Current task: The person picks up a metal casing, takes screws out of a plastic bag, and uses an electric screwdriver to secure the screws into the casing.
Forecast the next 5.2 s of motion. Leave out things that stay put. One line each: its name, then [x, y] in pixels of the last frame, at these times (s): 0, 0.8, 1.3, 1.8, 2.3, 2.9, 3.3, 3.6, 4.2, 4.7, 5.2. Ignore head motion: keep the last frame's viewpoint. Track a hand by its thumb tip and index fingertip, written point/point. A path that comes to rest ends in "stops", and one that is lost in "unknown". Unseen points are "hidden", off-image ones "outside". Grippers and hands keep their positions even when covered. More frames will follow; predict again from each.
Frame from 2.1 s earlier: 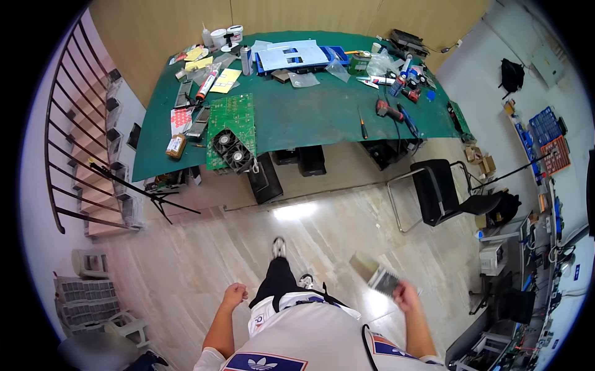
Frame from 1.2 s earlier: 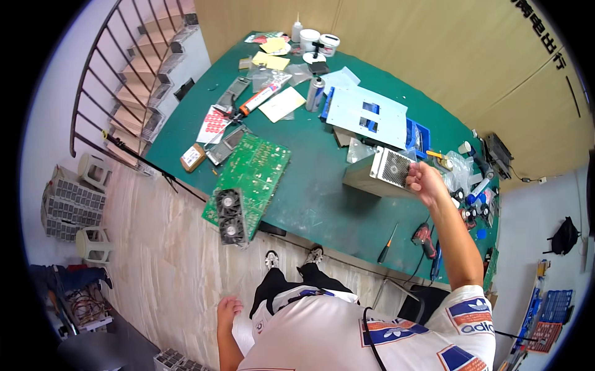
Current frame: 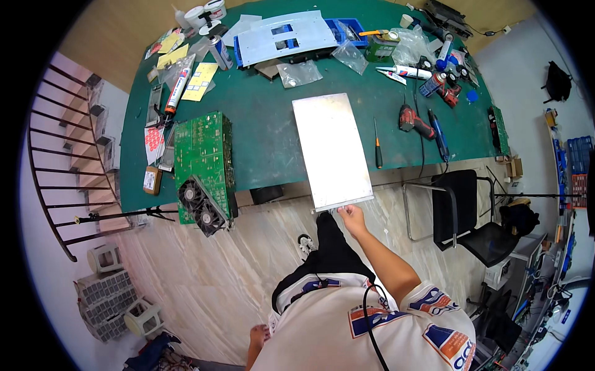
silver metal casing: [332, 150] [319, 123] stops
left hand: [261, 320]/[264, 322] [278, 270]/[280, 269] [300, 317]/[341, 315] [326, 349]/outside [439, 211]/[450, 234] [339, 226]/[332, 219] [296, 228]/[289, 234] [279, 231]/[271, 238] [314, 204]/[328, 203] [308, 227]/[308, 224] [305, 246]/[302, 245]
right hand: [338, 209]/[338, 213] [337, 204]/[341, 201] [374, 275]/[373, 277] [384, 248]/[381, 249] [400, 238]/[398, 240] [397, 210]/[395, 212] [374, 181]/[383, 192] [364, 192]/[372, 204] [297, 244]/[292, 231] [355, 213]/[355, 202] [372, 226]/[371, 219]

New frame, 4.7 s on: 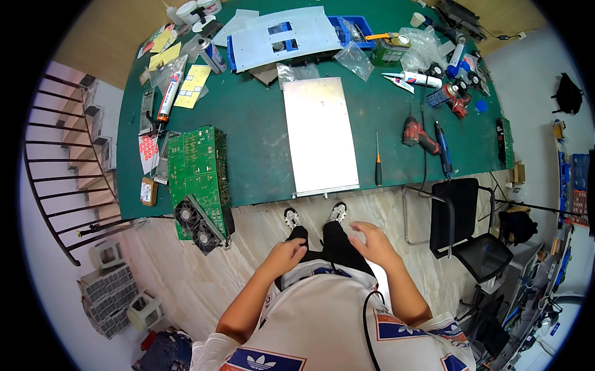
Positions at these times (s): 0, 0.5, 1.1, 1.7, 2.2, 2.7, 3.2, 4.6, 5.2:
red electric screwdriver: [418, 135] [418, 135] [418, 135] [416, 134] [412, 134] [410, 181] [399, 154] [404, 152] [404, 152]
small clear plastic bag: [297, 72] [297, 72] [297, 72] [297, 72] [297, 72] [297, 72] [297, 72] [318, 192] [351, 199]
left hand: [304, 249]/[304, 243] [301, 260]/[299, 258] [319, 215]/[316, 210] [323, 203]/[321, 204] [324, 222]/[320, 214] [315, 236]/[316, 233] [270, 174]/[274, 174] [305, 180]/[320, 170] [346, 195]/[343, 187]
right hand: [351, 240]/[352, 227] [368, 244]/[368, 236] [380, 233]/[381, 227] [420, 151]/[425, 137] [418, 144]/[420, 129] [404, 191]/[409, 177] [406, 163]/[406, 147] [350, 183]/[336, 180] [382, 202]/[384, 200]

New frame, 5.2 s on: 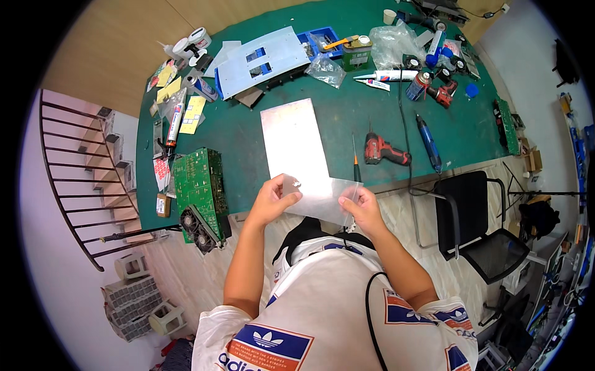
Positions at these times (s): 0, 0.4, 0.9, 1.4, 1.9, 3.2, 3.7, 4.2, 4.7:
small clear plastic bag: [321, 200] [317, 202] [317, 203] [315, 202] [318, 198] [322, 194] [331, 187] [324, 181] [327, 186]
left hand: [299, 194]/[297, 187] [292, 196]/[291, 191] [288, 199]/[287, 194] [286, 200]/[286, 196] [290, 194]/[290, 192] [293, 190]/[293, 187] [316, 201]/[306, 179] [326, 208]/[322, 188] [332, 210]/[334, 200]
right hand: [341, 199]/[343, 197] [337, 203]/[339, 200] [334, 203]/[337, 201] [333, 202]/[336, 200] [337, 198]/[339, 194] [342, 191]/[342, 190] [332, 188]/[333, 185] [328, 197]/[322, 189] [335, 203]/[336, 198]

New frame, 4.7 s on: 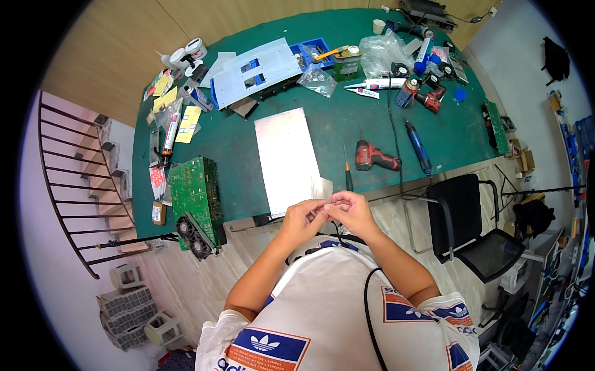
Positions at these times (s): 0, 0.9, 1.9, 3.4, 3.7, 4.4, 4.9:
red electric screwdriver: [374, 157] [374, 157] [374, 157] [374, 157] [374, 157] [369, 158] [352, 177]
small clear plastic bag: [320, 191] [304, 200] [294, 181] [284, 209] [275, 213] [238, 195] [238, 195]
left hand: [324, 213]/[326, 204] [315, 228]/[310, 217] [275, 212]/[281, 203] [271, 241]/[272, 235] [259, 241]/[263, 233] [251, 231]/[254, 222] [284, 209]/[286, 204]
right hand: [327, 206]/[328, 202] [309, 222]/[312, 217] [286, 210]/[285, 191] [286, 221]/[276, 200] [273, 223]/[268, 203] [380, 168]/[379, 151] [351, 187]/[356, 163]

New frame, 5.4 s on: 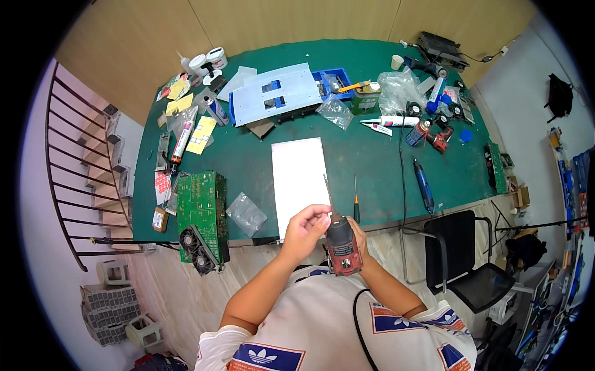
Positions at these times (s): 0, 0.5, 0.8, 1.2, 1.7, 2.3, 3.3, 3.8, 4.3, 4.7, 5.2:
red electric screwdriver: [342, 246] [331, 252] [320, 263] [314, 292] [318, 313] [341, 334] [344, 339] [345, 335] [322, 286] [323, 262] [325, 254]
left hand: [327, 218]/[330, 212] [317, 223]/[322, 218] [309, 233]/[316, 230] [310, 264]/[317, 262] [311, 291]/[316, 288] [336, 308]/[338, 309] [339, 312]/[341, 313] [335, 304]/[340, 307] [323, 276]/[327, 285] [324, 256]/[328, 269] [324, 250]/[331, 264]
right hand: [329, 239]/[334, 223] [321, 243]/[326, 228] [313, 254]/[319, 240] [311, 285]/[319, 273] [312, 308]/[318, 296] [329, 318]/[347, 304] [332, 322]/[347, 309] [334, 328]/[343, 311] [324, 298]/[331, 276] [326, 278]/[330, 262] [329, 274]/[332, 258]

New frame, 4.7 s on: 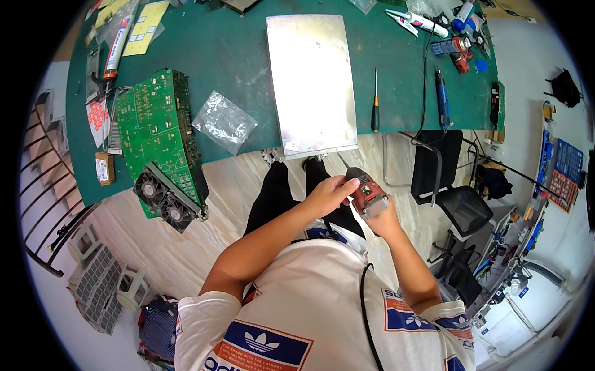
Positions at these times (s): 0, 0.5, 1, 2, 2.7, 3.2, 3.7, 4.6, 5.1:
red electric screwdriver: [367, 194] [367, 184] [370, 180] [371, 177] [377, 173] [383, 164] [375, 164] [315, 155] [337, 159]
small clear plastic bag: [225, 122] [225, 122] [225, 122] [225, 122] [225, 122] [225, 122] [223, 117] [246, 131] [239, 134]
left hand: [356, 180]/[352, 191] [355, 171]/[355, 184] [353, 167]/[354, 181] [331, 168]/[331, 161] [334, 154]/[334, 150] [318, 141]/[319, 131] [243, 143]/[236, 133] [249, 146]/[247, 136] [237, 143]/[236, 137]
right hand: [355, 206]/[359, 185] [357, 199]/[359, 177] [351, 194]/[355, 181] [352, 188]/[362, 175] [361, 183]/[366, 172] [376, 174]/[368, 164] [364, 178]/[358, 167] [304, 182]/[302, 156] [321, 182]/[322, 164]

